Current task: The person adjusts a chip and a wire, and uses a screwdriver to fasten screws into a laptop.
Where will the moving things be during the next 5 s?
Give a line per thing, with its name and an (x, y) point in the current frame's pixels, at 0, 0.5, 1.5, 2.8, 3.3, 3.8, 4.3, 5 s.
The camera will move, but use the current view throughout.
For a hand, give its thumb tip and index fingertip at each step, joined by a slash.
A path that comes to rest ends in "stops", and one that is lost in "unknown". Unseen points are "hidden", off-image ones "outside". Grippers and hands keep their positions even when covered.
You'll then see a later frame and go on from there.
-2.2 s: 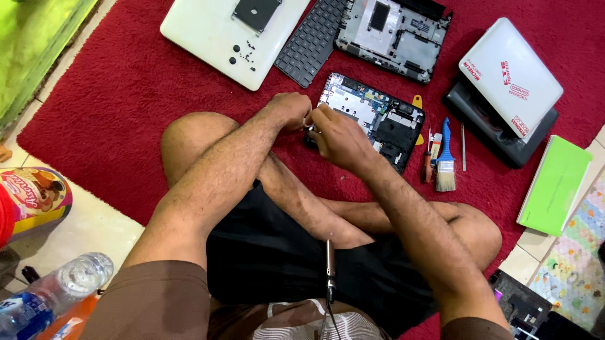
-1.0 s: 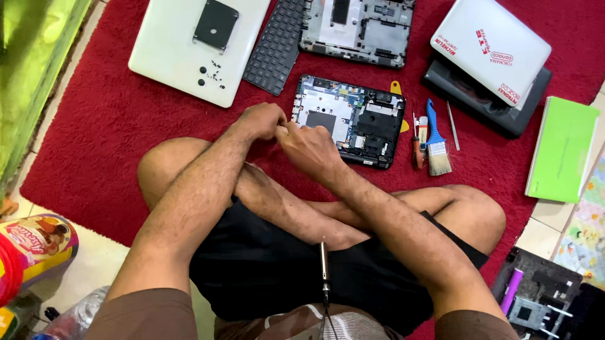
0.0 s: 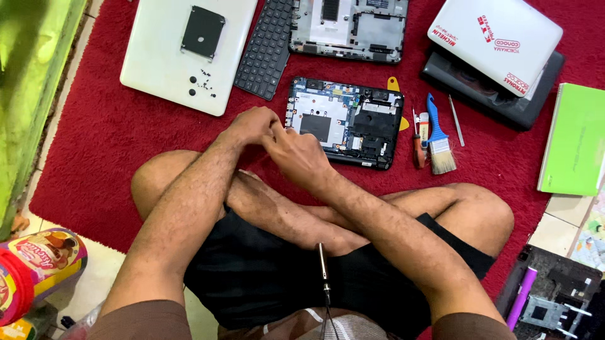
black and silver screwdriver: hidden hidden hidden (406, 105) (403, 112) (397, 109) (366, 112) (358, 115)
left hand: (274, 136)/(279, 132) (288, 125)/(305, 113) (289, 130)/(307, 115) (195, 83)/(195, 83) (206, 89)/(208, 86) (206, 87)/(202, 91) (296, 97)/(294, 79) (323, 107)/(315, 85)
right hand: (281, 144)/(272, 142) (281, 147)/(277, 147) (276, 146)/(272, 146) (410, 105)/(411, 99) (402, 106)/(403, 102) (399, 107)/(400, 102) (374, 114)/(378, 106) (371, 116)/(371, 110)

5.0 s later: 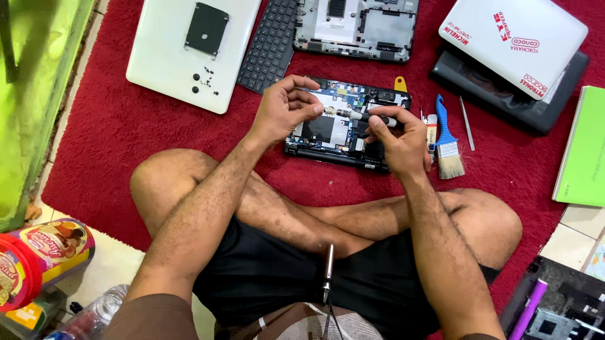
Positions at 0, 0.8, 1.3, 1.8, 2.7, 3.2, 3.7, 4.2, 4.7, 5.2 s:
black and silver screwdriver: (360, 116) (368, 109) (375, 107) (374, 104) (326, 96) (316, 97) (313, 101) (314, 100) (314, 98) (375, 68)
tiny screw: (321, 110) (324, 105) (322, 95) hidden hidden hidden hidden hidden hidden hidden
left hand: (324, 107)/(316, 84) (324, 107)/(320, 85) (319, 95)/(322, 94) (317, 153)/(323, 123) (325, 146)/(320, 119) (331, 146)/(323, 115) (340, 147)/(336, 115) (338, 152)/(335, 114) (339, 151)/(337, 115) (336, 139)/(334, 114)
right hand: (374, 118)/(375, 111) (378, 110)/(387, 102) (388, 106)/(392, 103) (364, 102)/(369, 96) (328, 95)/(330, 93) (320, 90)/(309, 78) (298, 93)/(315, 84) (315, 90)/(287, 77) (319, 97)/(301, 86) (364, 80)/(353, 85)

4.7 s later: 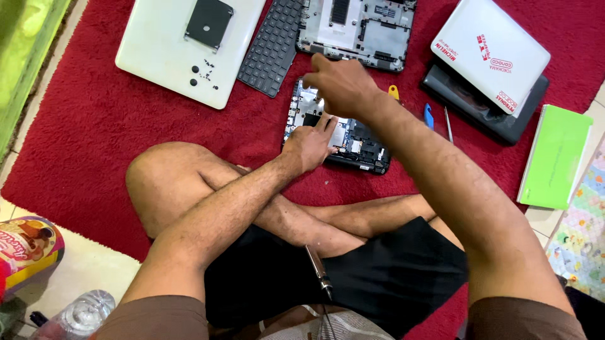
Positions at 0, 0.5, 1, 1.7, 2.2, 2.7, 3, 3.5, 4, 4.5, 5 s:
black and silver screwdriver: (319, 96) (378, 72) (359, 81) (377, 91) (405, 92) (405, 115) (394, 117) (398, 117) (405, 115) (390, 115) (385, 109)
left hand: (336, 150)/(335, 115) (335, 138)/(333, 114) (331, 136)/(332, 113) (327, 119)/(325, 94) (313, 103)/(313, 89) (212, 71)/(217, 67) (208, 82)/(210, 78) (216, 69)/(213, 70) (281, 72)/(283, 55) (342, 101)/(343, 81) (339, 97)/(342, 80)
right hand: (323, 96)/(306, 83) (367, 82)/(356, 86) (342, 98)/(351, 91) (364, 102)/(371, 94) (389, 88)/(382, 81) (409, 117)/(412, 113) (396, 119)/(400, 115) (402, 117)/(404, 113) (402, 119)/(410, 109) (394, 114)/(409, 107) (395, 108)/(408, 103)

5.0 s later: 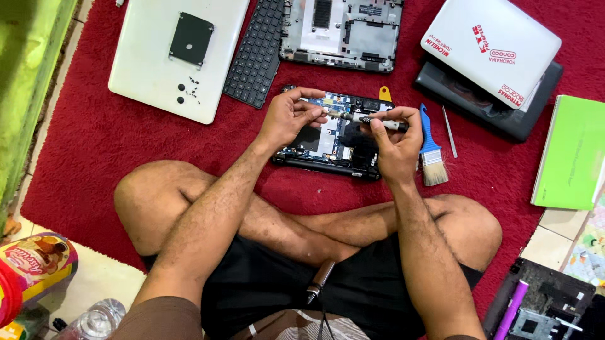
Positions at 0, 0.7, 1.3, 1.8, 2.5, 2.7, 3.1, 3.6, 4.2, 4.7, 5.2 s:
black and silver screwdriver: (369, 120) (369, 124) (370, 126) (369, 125) (361, 95) (356, 95) (343, 94) (337, 96) hidden hidden hidden
left hand: (322, 110)/(324, 92) (321, 114)/(325, 95) (322, 113)/(324, 95) (321, 113)/(324, 99) (323, 139)/(328, 119) (323, 138)/(330, 118) (325, 139)/(330, 118) (324, 141)/(331, 118) (323, 141)/(332, 118) (331, 152)/(336, 127) (330, 153)/(336, 127)
right hand: (379, 119)/(393, 113) (371, 124)/(386, 117) (376, 123)/(388, 122) (371, 122)/(384, 119) (357, 94)/(364, 89) (353, 96)/(355, 89) (346, 95)/(344, 90) (340, 89)/(337, 82) (343, 85)/(343, 87) (350, 88)/(329, 55) (334, 85)/(337, 80)

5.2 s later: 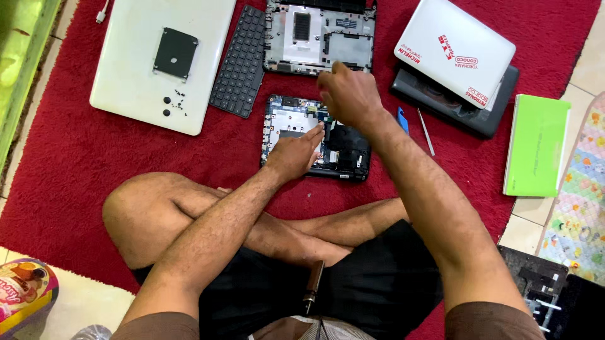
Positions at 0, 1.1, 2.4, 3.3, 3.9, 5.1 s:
black and silver screwdriver: hidden (349, 100) (394, 141) stops
left hand: (318, 156)/(322, 131) (316, 152)/(324, 134) (268, 147)/(265, 139) (292, 161)/(262, 136) (291, 160)/(258, 137) (282, 151)/(252, 143)
right hand: (319, 91)/(321, 86) (333, 113)/(337, 110) (348, 161)/(344, 157) (337, 163)/(345, 158) (344, 158)/(350, 154) (368, 146)/(363, 135)

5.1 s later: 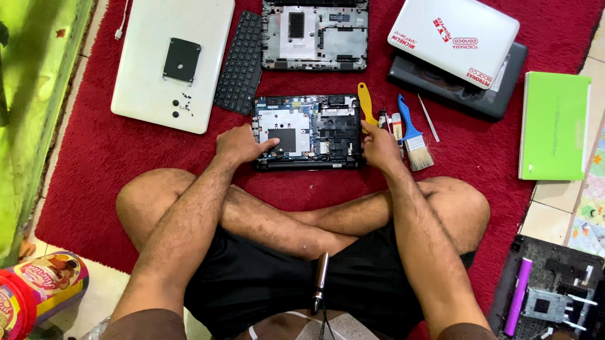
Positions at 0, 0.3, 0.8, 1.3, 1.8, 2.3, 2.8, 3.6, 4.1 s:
left hand: (278, 142)/(252, 137) (277, 140)/(250, 131) (278, 139)/(256, 134) (276, 138)/(254, 136) (273, 129)/(253, 128) (294, 167)/(301, 130) (290, 170)/(301, 129) (294, 153)/(295, 115) (284, 131)/(278, 100)
right hand: (368, 135)/(362, 125) (369, 134)/(370, 118) (368, 137)/(366, 117) (367, 136)/(366, 118) (365, 132)/(370, 112) (342, 150)/(342, 126) (333, 166)/(336, 144) (328, 142)/(330, 131) (339, 75)/(333, 63)

